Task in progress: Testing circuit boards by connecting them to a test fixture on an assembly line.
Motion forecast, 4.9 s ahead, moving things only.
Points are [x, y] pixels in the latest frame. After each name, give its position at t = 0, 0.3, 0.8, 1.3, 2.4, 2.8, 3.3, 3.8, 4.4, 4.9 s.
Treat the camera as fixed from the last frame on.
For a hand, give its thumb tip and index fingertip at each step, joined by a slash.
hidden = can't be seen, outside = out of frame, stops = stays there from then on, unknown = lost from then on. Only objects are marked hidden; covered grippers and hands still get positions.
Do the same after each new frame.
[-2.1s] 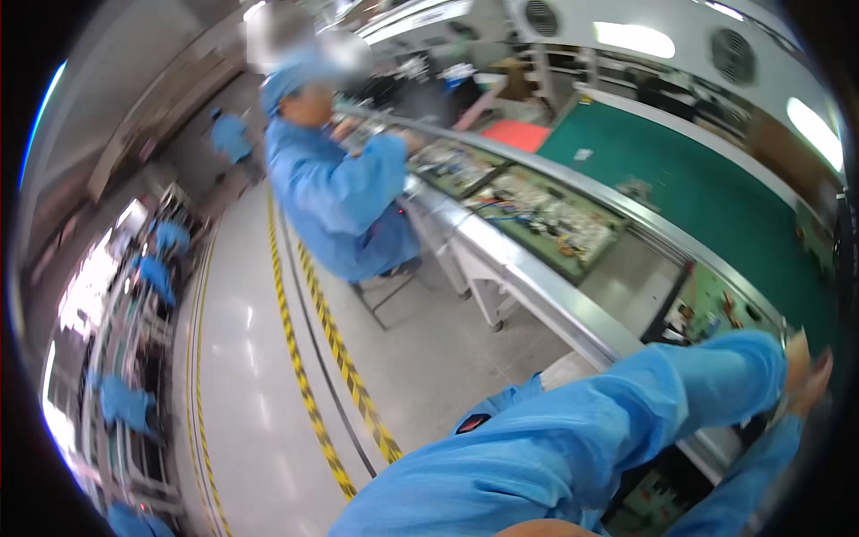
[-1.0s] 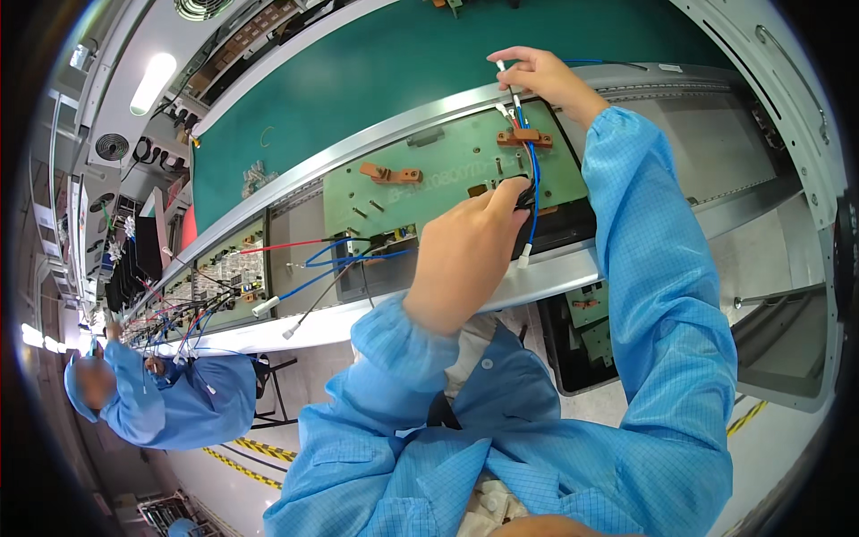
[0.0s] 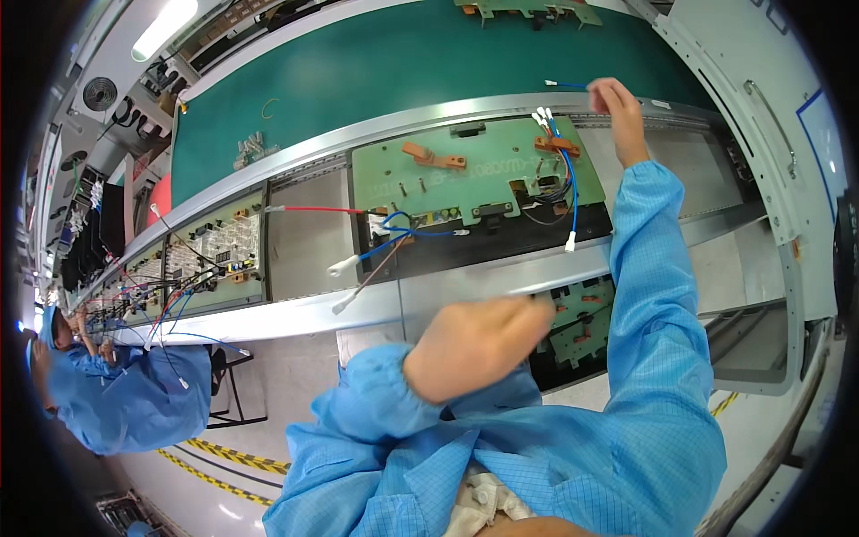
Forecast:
bundle of coloured wires with white connectors: [565, 164] [565, 164] [553, 180] [544, 179] [551, 189] stops
bundle of coloured wires with white connectors: [389, 231] [389, 231] [389, 231] [389, 231] [416, 212] [420, 197] [419, 200] [440, 196] [429, 150] [428, 156]
left hand: [528, 336]/[538, 319] [386, 411]/[390, 405] [362, 439]/[363, 435] [322, 420]/[320, 417] [296, 268]/[289, 260] [325, 255]/[326, 228] [336, 260]/[332, 240] [343, 262]/[345, 246] [359, 237]/[357, 223] [360, 241]/[348, 225]
right hand: [605, 86]/[589, 93] [584, 180]/[574, 197] [549, 222]/[545, 235] [548, 217]/[540, 236] [360, 254]/[366, 252] [359, 246]/[365, 243] [348, 247]/[354, 222] [349, 231]/[357, 239] [359, 170]/[374, 176] [378, 181]/[403, 165]

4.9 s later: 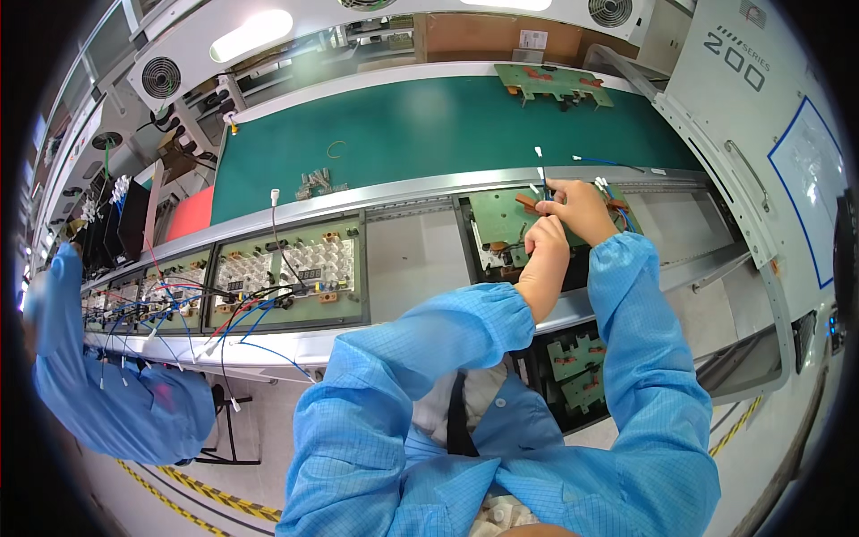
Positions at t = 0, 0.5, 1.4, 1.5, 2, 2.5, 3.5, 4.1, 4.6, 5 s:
bundle of coloured wires with white connectors: [546, 199] [561, 227] [537, 223] [533, 227] [528, 212] [566, 221] [686, 180] [703, 200] [715, 207] [719, 211]
left hand: [535, 243]/[529, 230] [558, 285]/[551, 263] [555, 294]/[551, 287] [555, 297]/[550, 290] [551, 284]/[544, 279] [569, 284]/[565, 287] [682, 204]/[680, 196] [704, 218]/[703, 215] [712, 224]/[711, 221] [713, 240]/[713, 237]
right hand: [540, 205]/[551, 199] [558, 229]/[544, 216] [548, 216]/[541, 208] [545, 219]/[541, 211] [547, 202]/[551, 200] [591, 208]/[591, 209] [683, 185]/[685, 181] [677, 173]/[672, 166] [688, 177]/[682, 171] [693, 184]/[687, 181]

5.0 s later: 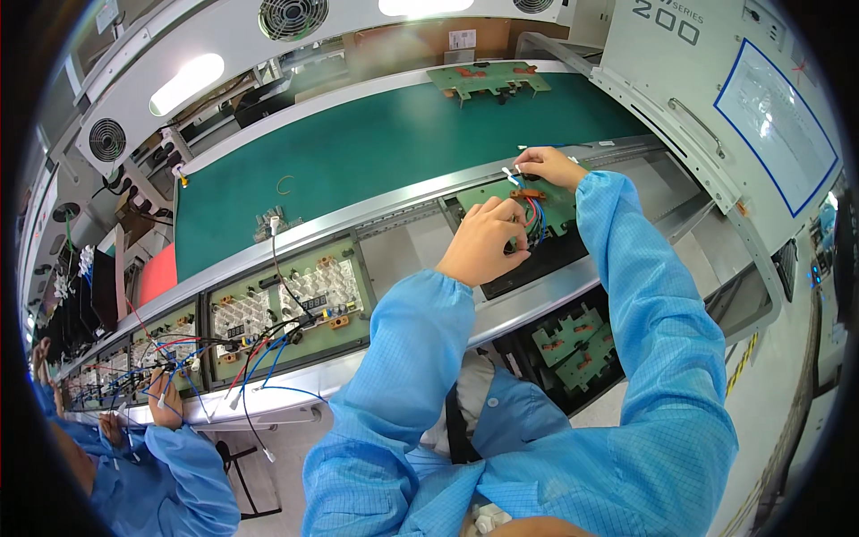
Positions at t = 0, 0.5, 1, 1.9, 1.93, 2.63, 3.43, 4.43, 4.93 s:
bundle of coloured wires with white connectors: [532, 205] [520, 231] stops
left hand: [523, 256]/[516, 252] [484, 206]/[485, 197] [439, 205]/[444, 195] [442, 201]/[447, 194] [440, 203]/[445, 196] [447, 239]/[438, 216] [424, 255]/[429, 241] [407, 401]/[417, 395] [529, 273]/[538, 265]
right hand: [520, 167]/[515, 166] [542, 150]/[529, 139] [464, 308]/[465, 305] [445, 299]/[462, 301] [443, 300]/[460, 301] [463, 291]/[480, 282] [539, 245]/[547, 247] [452, 366]/[440, 369] [567, 348]/[565, 345]

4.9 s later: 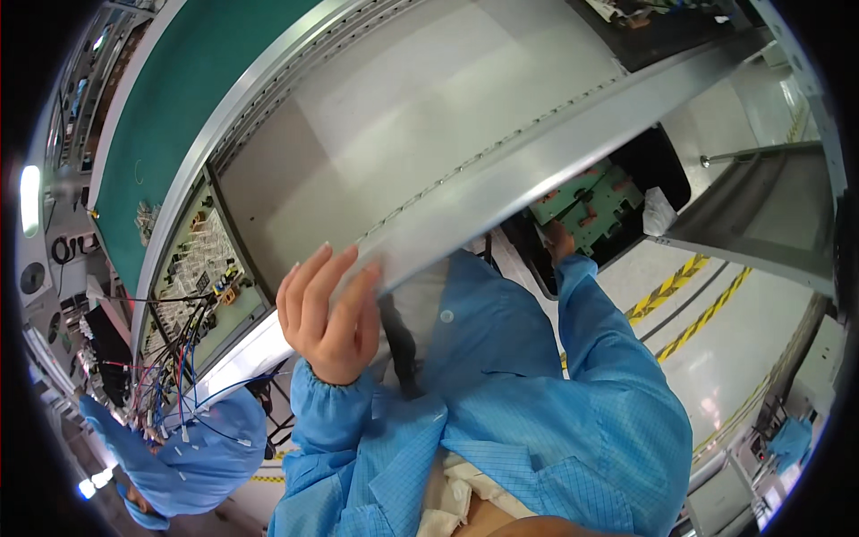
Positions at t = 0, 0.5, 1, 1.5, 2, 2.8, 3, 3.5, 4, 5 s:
green fixture cover plate with brown clips: [570, 196] [592, 220] [591, 202] [584, 252] [499, 409] [395, 390] [396, 386] [399, 393] [324, 450] [60, 128]
left hand: [351, 289]/[364, 269] [345, 286]/[352, 270] [329, 333]/[333, 317] [340, 446]/[340, 452] [357, 491]/[323, 461] [321, 468]/[314, 466] [320, 468]/[313, 465] [318, 472]/[312, 468] [271, 521]/[262, 513] [159, 431]/[151, 421]
right hand: [546, 227]/[544, 220] [525, 199]/[516, 194] [539, 194]/[539, 186] [620, 301]/[629, 298] outside [399, 445]/[403, 438] [405, 438]/[403, 429] [405, 441]/[392, 437] outside/[302, 536] unknown

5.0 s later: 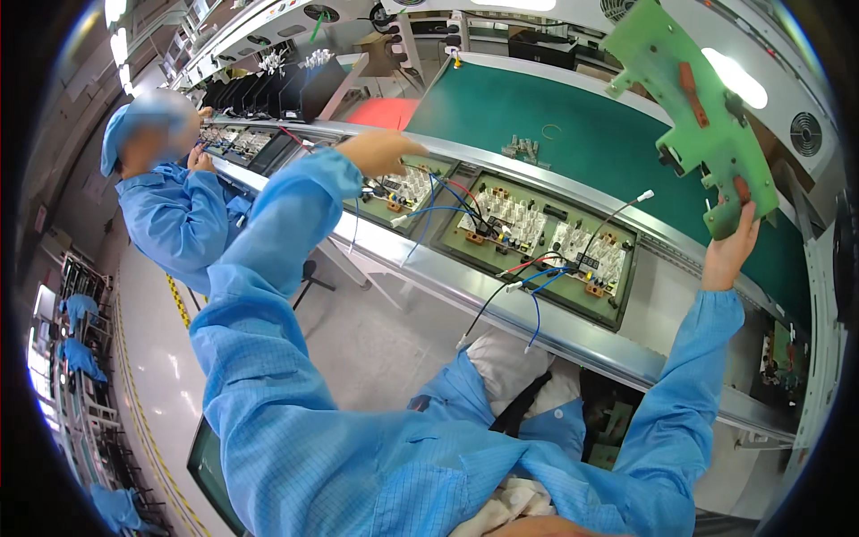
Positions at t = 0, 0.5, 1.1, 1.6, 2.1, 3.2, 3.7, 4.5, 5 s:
green fixture cover plate with brown clips: [698, 114] [720, 149] [693, 152] [678, 144] [597, 123] [540, 169] [545, 169] [548, 162] [554, 166]
bundle of coloured wires with white connectors: [443, 201] [434, 193] [439, 194] [430, 208] stops
left hand: [405, 166]/[415, 155] [413, 159]/[421, 163] [433, 165]/[437, 164] [429, 236]/[439, 221] [399, 126]/[414, 116] [462, 136]/[463, 129] [470, 134]/[472, 129] [468, 127]/[471, 121] [472, 127]/[475, 120]
right hand: [751, 203]/[748, 185] [753, 227]/[752, 213] [735, 218]/[733, 210] [721, 214]/[714, 202] [660, 173]/[651, 169] [613, 187]/[614, 169] [621, 189]/[623, 173] [628, 193]/[637, 170] [643, 193]/[647, 179]

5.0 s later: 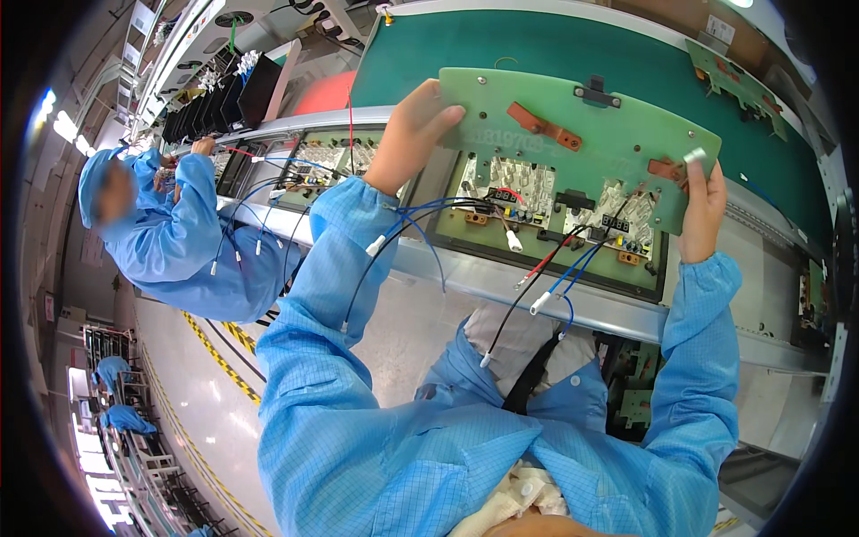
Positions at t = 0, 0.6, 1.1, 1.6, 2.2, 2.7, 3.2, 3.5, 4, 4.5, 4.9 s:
green fixture cover plate with brown clips: [580, 141] [620, 93] [612, 95] [610, 93] [607, 85] [598, 90] [593, 101] [605, 102] [608, 103] [627, 110] [642, 121]
bundle of coloured wires with white connectors: [423, 212] [433, 209] [432, 201] [428, 200] [436, 202] [485, 228] [471, 224] [458, 215] [441, 222] stops
left hand: [458, 109]/[459, 96] [474, 188]/[499, 174] [459, 182]/[466, 178] [464, 187]/[470, 179] [419, 226]/[430, 193] [485, 271]/[501, 254] [457, 258]/[500, 219] [439, 237]/[477, 192] [425, 279]/[449, 270] [537, 354]/[569, 329] [607, 377]/[631, 355]
right hand: [692, 161]/[690, 140] [726, 148]/[710, 136] [723, 147]/[708, 136] [719, 144]/[704, 134] [719, 138]/[703, 126] [708, 138]/[691, 126] [702, 140]/[684, 130] [712, 144]/[694, 135] [712, 145]/[697, 136] [713, 162]/[699, 152] [719, 172]/[708, 161]

